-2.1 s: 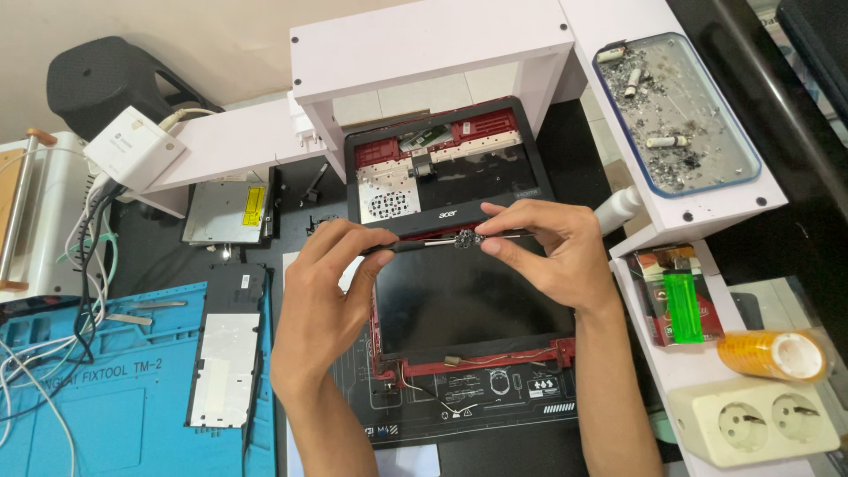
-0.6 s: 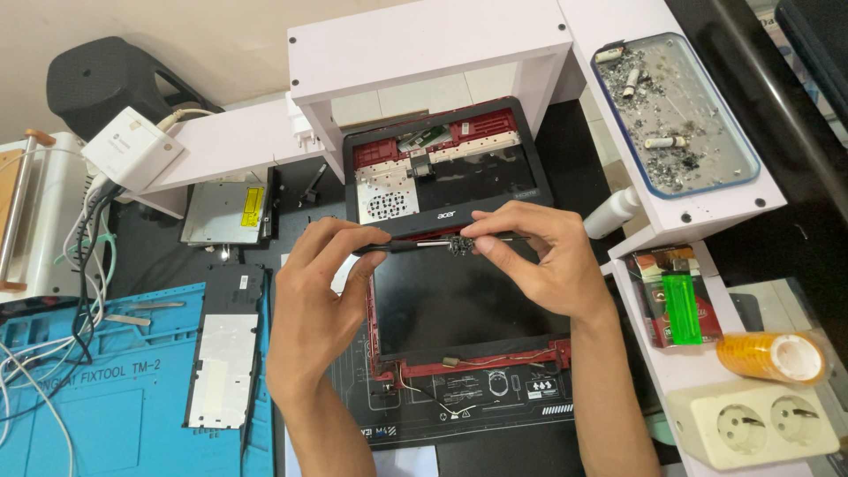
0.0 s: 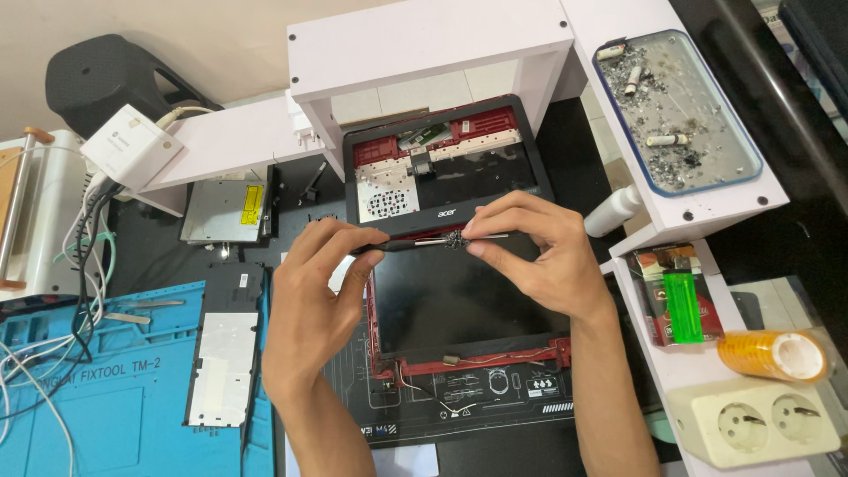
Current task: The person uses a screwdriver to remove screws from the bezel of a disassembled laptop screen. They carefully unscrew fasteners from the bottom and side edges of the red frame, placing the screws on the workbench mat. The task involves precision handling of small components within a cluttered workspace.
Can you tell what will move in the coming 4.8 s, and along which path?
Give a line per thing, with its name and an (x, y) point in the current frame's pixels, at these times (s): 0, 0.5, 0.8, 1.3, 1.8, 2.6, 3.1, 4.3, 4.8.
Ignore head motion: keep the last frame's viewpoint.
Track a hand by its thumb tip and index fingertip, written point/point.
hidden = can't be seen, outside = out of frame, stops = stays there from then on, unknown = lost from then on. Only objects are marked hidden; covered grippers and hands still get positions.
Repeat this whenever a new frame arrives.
black-handled screwdriver with a cluster of screws on its shaft: (423, 242) (421, 243) (417, 242) (381, 247) (372, 252) (373, 255) (337, 318) (329, 373) (333, 371)
left hand: (378, 253)/(379, 234) (378, 254)/(377, 236) (374, 253)/(374, 236) (332, 251)/(332, 243) (320, 254)/(322, 246) (330, 262)/(325, 245) (300, 330)/(294, 320) (315, 380)/(305, 388) (317, 382)/(312, 382)
right hand: (474, 251)/(471, 233) (472, 249)/(473, 235) (484, 233)/(484, 225) (494, 220)/(496, 215) (473, 245)/(485, 232) (468, 251)/(474, 236) (414, 311)/(409, 276) (392, 364)/(379, 356) (391, 363)/(380, 355)

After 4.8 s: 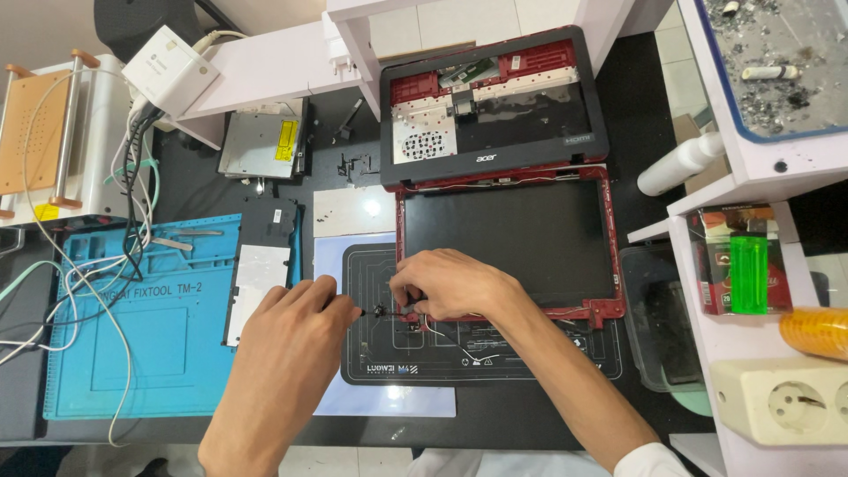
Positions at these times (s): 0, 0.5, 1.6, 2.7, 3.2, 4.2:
black-handled screwdriver with a cluster of screws on its shaft: (364, 313) (374, 314) (387, 319) (399, 315) (397, 310) (348, 315)
left hand: (348, 322)/(344, 322) (344, 339)/(359, 322) (377, 343)/(366, 322) (362, 350)/(374, 313) (359, 348)/(371, 321) (310, 348)/(329, 318)

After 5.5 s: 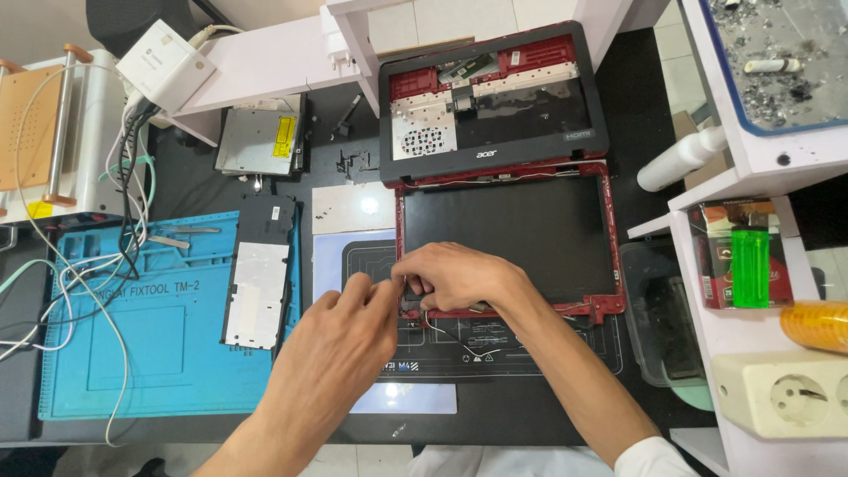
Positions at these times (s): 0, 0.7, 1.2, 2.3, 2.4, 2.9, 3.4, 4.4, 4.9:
black-handled screwdriver with a cluster of screws on its shaft: hidden (382, 310) (388, 213) (422, 202) (422, 204) (424, 205) (425, 207) (366, 208) (382, 209)
left hand: (359, 332)/(362, 317) (349, 329)/(350, 317) (350, 216)/(343, 210) (386, 207)/(382, 199) (386, 205)/(380, 200) (382, 199)/(380, 209) (385, 201)/(380, 207) (326, 206)/(324, 210) (343, 208)/(333, 210)
right hand: (429, 312)/(406, 293) (430, 308)/(406, 290) (461, 235)/(449, 210) (480, 211)/(481, 194) (480, 211)/(482, 194) (482, 210)/(486, 191) (479, 211)/(483, 193) (502, 178)/(503, 178) (491, 195)/(497, 183)

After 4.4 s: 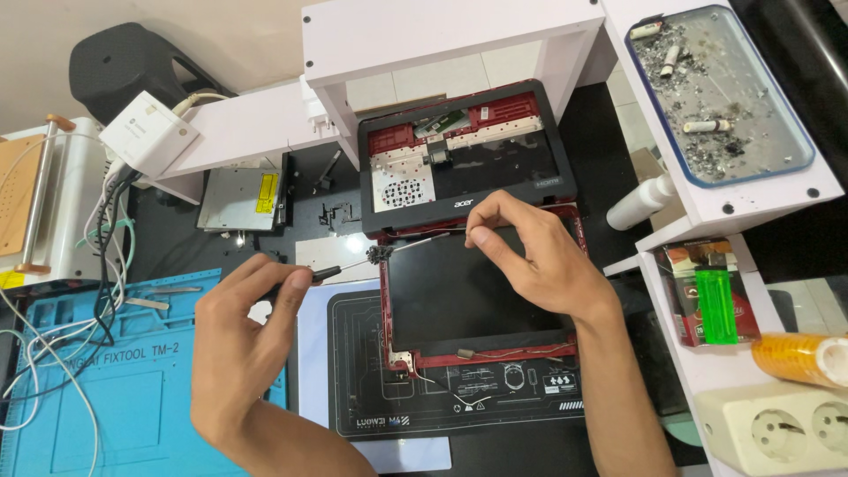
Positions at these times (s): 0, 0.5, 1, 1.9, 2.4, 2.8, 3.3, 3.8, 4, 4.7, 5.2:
black-handled screwdriver with a cluster of screws on its shaft: (346, 268) (362, 269) (358, 301) (337, 342) (352, 341) (381, 331) hidden hidden hidden hidden hidden
left hand: (307, 270)/(305, 272) (323, 272)/(314, 272) (324, 311)/(321, 296) (326, 348)/(305, 360) (337, 348)/(323, 354) (346, 371)/(351, 352) (342, 376)/(352, 345) (345, 371)/(354, 347) (345, 372)/(355, 344) (358, 367)/(358, 360) (353, 368)/(359, 348)
right hand: (475, 233)/(476, 232) (465, 249)/(470, 237) (441, 286)/(445, 279) (403, 353)/(417, 324) (406, 350)/(410, 322) (404, 350)/(411, 322) (406, 351)/(411, 323) (405, 350)/(410, 322) (406, 349)/(411, 322) (407, 351)/(412, 322) (415, 356)/(416, 327)

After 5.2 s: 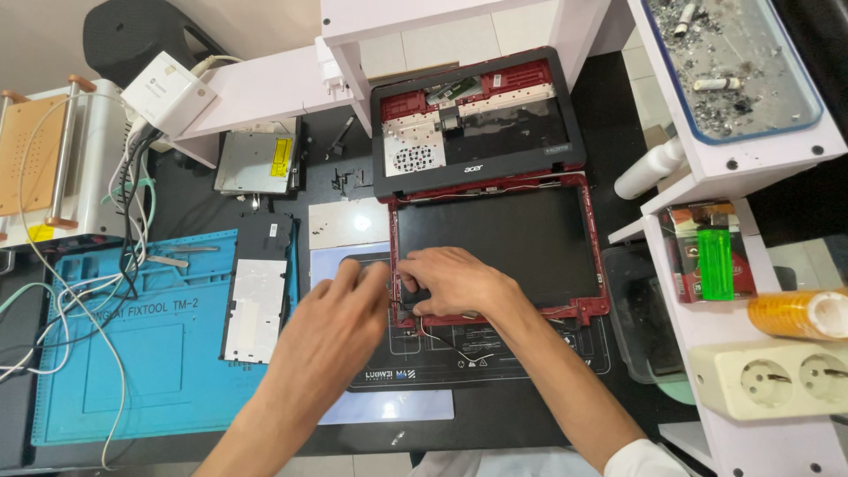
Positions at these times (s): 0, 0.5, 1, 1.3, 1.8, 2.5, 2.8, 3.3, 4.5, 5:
black-handled screwdriver with a cluster of screws on its shaft: hidden (390, 293) (379, 295) (378, 295) (446, 315) (445, 320) (443, 322) (456, 315) (441, 324) (373, 325)
left hand: (361, 319)/(367, 300) (363, 314)/(373, 315) (367, 320)/(384, 327) (365, 320)/(385, 311) (417, 324)/(414, 321) (434, 317)/(429, 317) (431, 318)/(427, 319) (423, 316)/(422, 321) (409, 339)/(404, 324) (331, 352)/(351, 322)
right hand: (420, 317)/(421, 289) (528, 303)/(541, 281) (555, 310)/(569, 282) (555, 310)/(567, 281) (534, 316)/(562, 277) (504, 316)/(505, 306) (503, 316)/(504, 307) (518, 304)/(517, 299) (514, 306)/(516, 301) (439, 347)/(433, 313)

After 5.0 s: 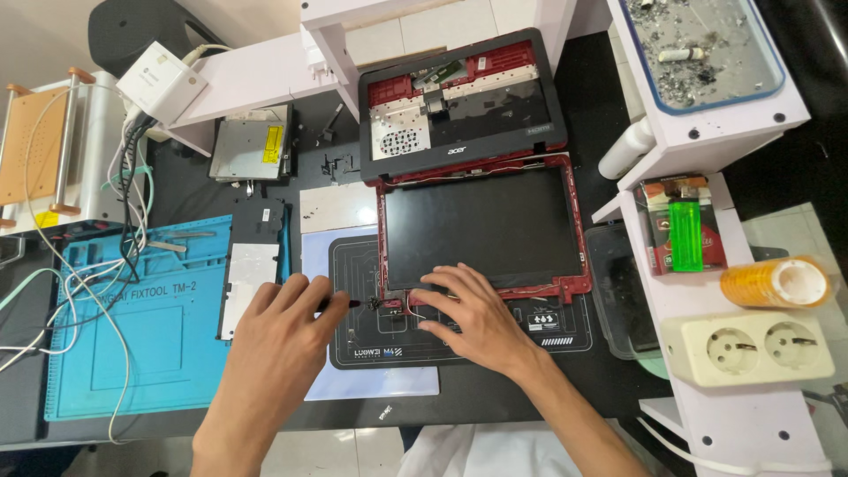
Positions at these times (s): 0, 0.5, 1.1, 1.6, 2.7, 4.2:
black-handled screwdriver with a cluster of screws on its shaft: (356, 303) (358, 303) (369, 300) (386, 305) (381, 300) (363, 307)
left hand: (316, 329)/(335, 300) (320, 328)/(336, 300) (337, 328)/(351, 306) (369, 325)/(366, 300) (358, 318)/(358, 297) (349, 327)/(344, 312)
right hand: (425, 327)/(419, 294) (420, 331)/(411, 303) stops

